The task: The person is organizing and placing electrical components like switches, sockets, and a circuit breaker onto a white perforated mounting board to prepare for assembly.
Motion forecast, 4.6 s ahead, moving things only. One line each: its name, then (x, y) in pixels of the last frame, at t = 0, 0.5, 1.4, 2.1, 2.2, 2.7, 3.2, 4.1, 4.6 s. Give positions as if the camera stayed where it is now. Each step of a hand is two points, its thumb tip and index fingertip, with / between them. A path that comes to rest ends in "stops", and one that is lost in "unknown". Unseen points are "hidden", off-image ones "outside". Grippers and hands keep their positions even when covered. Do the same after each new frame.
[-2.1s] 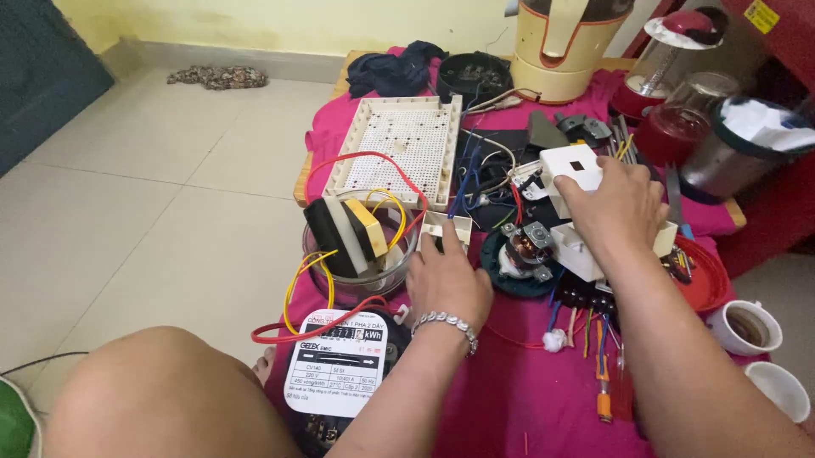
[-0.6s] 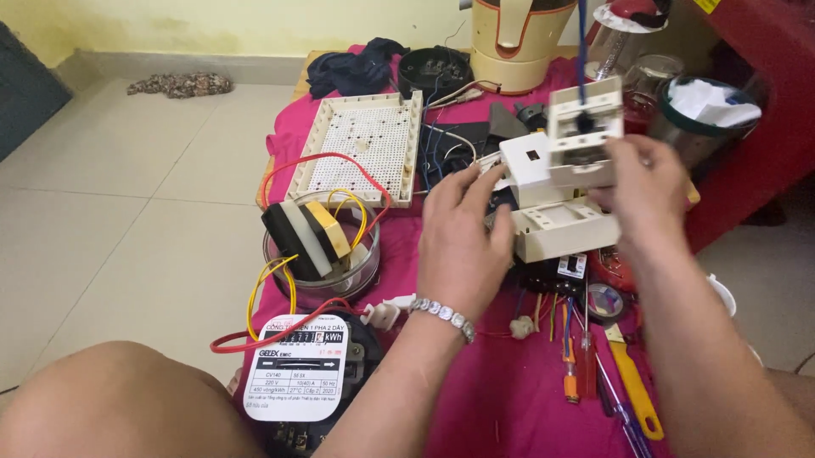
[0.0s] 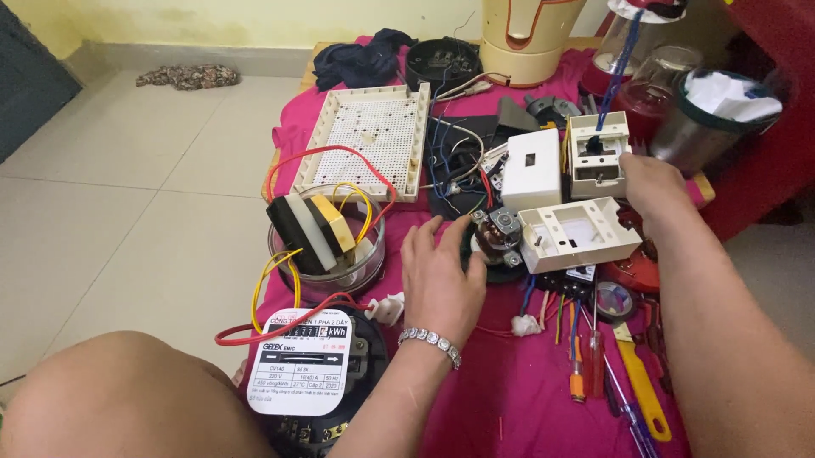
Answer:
yellow power strip: (332, 223) (322, 208) (304, 128) (279, 26) (252, 33) (378, 66) (575, 26) (428, 130) (474, 143)
white power strip with black base: (301, 233) (287, 219) (344, 166) (394, 46) (364, 60) (420, 171) (620, 167) (480, 169) (505, 164)
left hand: (475, 259)/(464, 220) (374, 226)/(340, 183) (279, 126)/(279, 138) (255, 35)/(332, 14) (225, 39)/(294, 27) (351, 97)/(391, 78) (498, 69)/(571, 46) (427, 159)/(412, 139) (486, 151)/(457, 155)
right hand: (629, 160)/(627, 168) (622, 165)/(631, 152) (446, 212)/(464, 173) (423, 158)/(404, 193) (482, 119)/(448, 151) (450, 160)/(465, 123) (427, 200)/(438, 195) (601, 85)/(603, 85) (581, 102)/(607, 95)

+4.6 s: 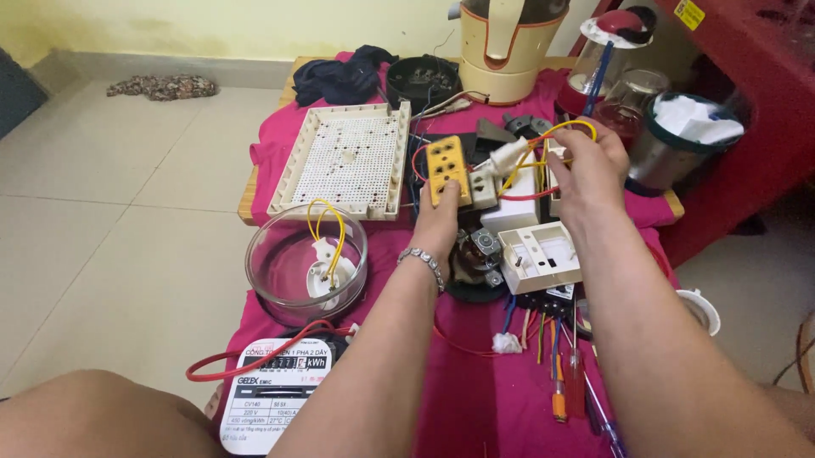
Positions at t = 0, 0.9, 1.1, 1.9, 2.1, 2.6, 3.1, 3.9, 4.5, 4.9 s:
yellow power strip: (447, 172) (400, 246) (383, 259) (383, 259) (383, 259) (383, 259) (383, 259) (383, 259) (415, 221) (419, 223)
white power strip with black base: (480, 188) (458, 212) stops
white lamp holder with yellow wires: (331, 279) (331, 279) (318, 281) (469, 198) (498, 197) (556, 166) (559, 166) (556, 174) stops
left hand: (462, 175)/(434, 177) (394, 227)/(372, 206) (347, 236)/(335, 236) (460, 168)/(468, 145) (469, 178)/(460, 136) (456, 237)/(437, 207) (379, 272)/(361, 259) (393, 244)/(374, 218) (392, 185)/(375, 198) (387, 177)/(368, 176)
right hand: (553, 129)/(578, 122) (524, 184)/(554, 149) (526, 181)/(553, 148) (440, 206)/(456, 149) (500, 166)/(512, 128) (544, 174)/(591, 153) (549, 184)/(555, 158) (493, 220)/(481, 207) (420, 274)/(409, 250) (418, 278)/(412, 244)

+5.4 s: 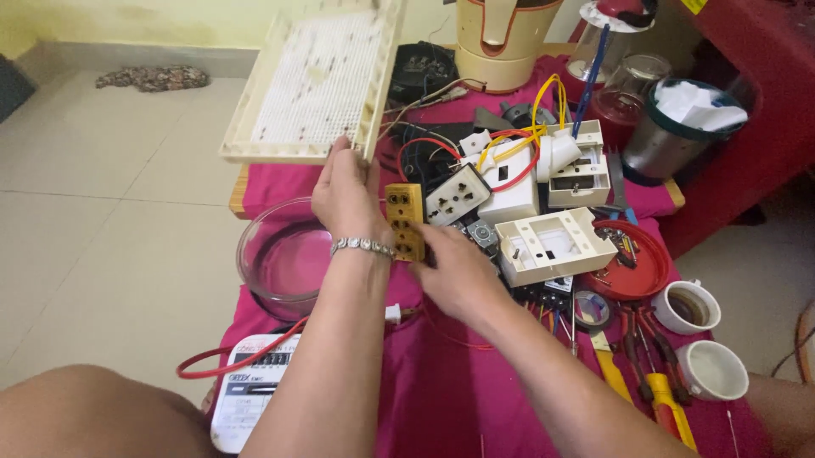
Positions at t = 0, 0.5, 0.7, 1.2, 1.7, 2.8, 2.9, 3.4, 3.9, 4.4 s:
yellow power strip: (405, 221) (400, 277) (397, 307) stops
white perforated mounting board: (318, 76) (413, 172) (567, 379) hidden (584, 402) outside (488, 457) (482, 449) (486, 455) (491, 446)
left hand: (362, 154)/(343, 138) (413, 258)/(413, 219) (461, 351)/(462, 293) outside (416, 376)/(445, 333) (390, 356)/(399, 325) (388, 350)/(385, 318) (388, 349)/(382, 319) (398, 354)/(391, 326) (401, 356)/(390, 322)
right hand: (415, 265)/(414, 227) (499, 241)/(488, 233) (572, 261)/(514, 254) (734, 356)/(619, 293) (655, 332)/(635, 345) (671, 374)/(616, 351) (630, 378)/(598, 359) (635, 368)/(616, 361) (656, 359)/(615, 357) (662, 357)/(606, 355)

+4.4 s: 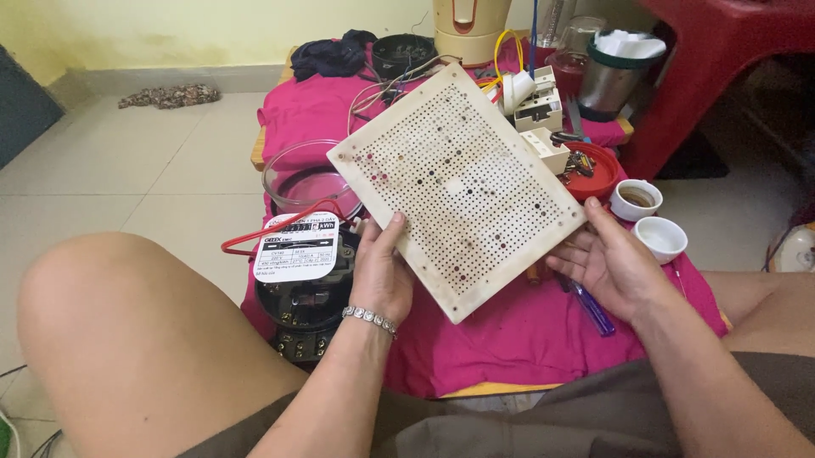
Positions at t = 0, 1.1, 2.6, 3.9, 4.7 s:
white perforated mounting board: (455, 188) (455, 182) (437, 148) (494, 272) (479, 252)
left hand: (398, 215)/(389, 202) (396, 213)/(390, 195) (453, 224)/(424, 203) (422, 219)/(419, 224) (406, 210)/(404, 211)
right hand: (594, 196)/(558, 212) (577, 206)/(551, 221) (496, 228)/(464, 243) (566, 214)/(543, 224) (551, 233)/(540, 243)

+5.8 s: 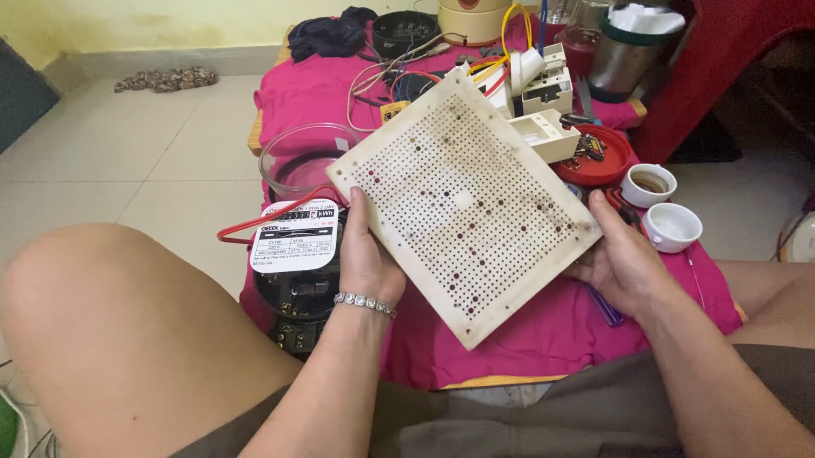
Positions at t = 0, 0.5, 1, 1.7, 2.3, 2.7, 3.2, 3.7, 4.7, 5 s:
white perforated mounting board: (465, 202) (466, 201) (467, 198) (466, 202) (455, 182) (490, 184) (514, 245) (508, 246) (516, 303) (511, 314)
left hand: (351, 190)/(374, 185) (339, 190)/(373, 180) (343, 189)/(381, 175) (349, 187)/(385, 175) (352, 181)/(381, 181) (356, 193)/(396, 188) (394, 197)/(411, 205) (406, 202)/(408, 205) (417, 224)/(427, 237) (415, 237)/(423, 251)
right hand: (598, 187)/(561, 207) (593, 190)/(561, 206) (594, 202)/(560, 206) (591, 203)/(558, 212) (549, 224)/(518, 232) (586, 204)/(555, 202) (631, 187)/(602, 211) (620, 193)/(597, 214) (634, 207)/(628, 204) (601, 205)/(600, 199)

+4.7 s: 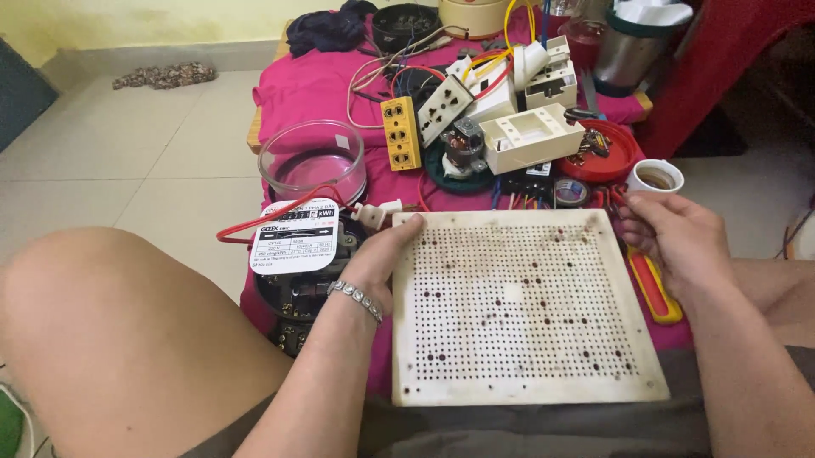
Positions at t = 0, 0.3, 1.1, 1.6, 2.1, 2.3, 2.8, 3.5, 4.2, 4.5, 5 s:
white perforated mounting board: (516, 300) (511, 311) (498, 307) (492, 308) (481, 311) (479, 311) (478, 309) (480, 309) stops
blue-handled screwdriver: (609, 305) (609, 305) (609, 305) (609, 305) (609, 305) (600, 296) (672, 304) (557, 217) (546, 207) (538, 220) (538, 220)
red-handled screwdriver: hidden hidden hidden hidden (547, 230) (547, 230) (547, 230) (547, 230) (556, 223) (560, 220) (566, 215)
small crumpled white wad: hidden (484, 217) (484, 217) (491, 190) hidden hidden hidden hidden hidden hidden hidden
left hand: (414, 221)/(425, 234) (412, 234)/(421, 249) (424, 217)/(403, 227) (414, 223)/(398, 234) (397, 222)/(373, 216) (395, 222)/(397, 227) (394, 220)/(374, 216) (397, 222)/(391, 226) (408, 220)/(390, 227) (412, 219)/(392, 227) (398, 225)/(394, 229)
right hand: (637, 200)/(630, 197) (603, 199)/(601, 193) (541, 203)/(544, 193) (493, 187)/(492, 187) (564, 248)/(593, 249) (567, 258)/(584, 250) (624, 237)/(639, 241) (568, 174)/(587, 181) (528, 221)/(568, 219) (540, 211)/(572, 210) (556, 183)/(590, 197)

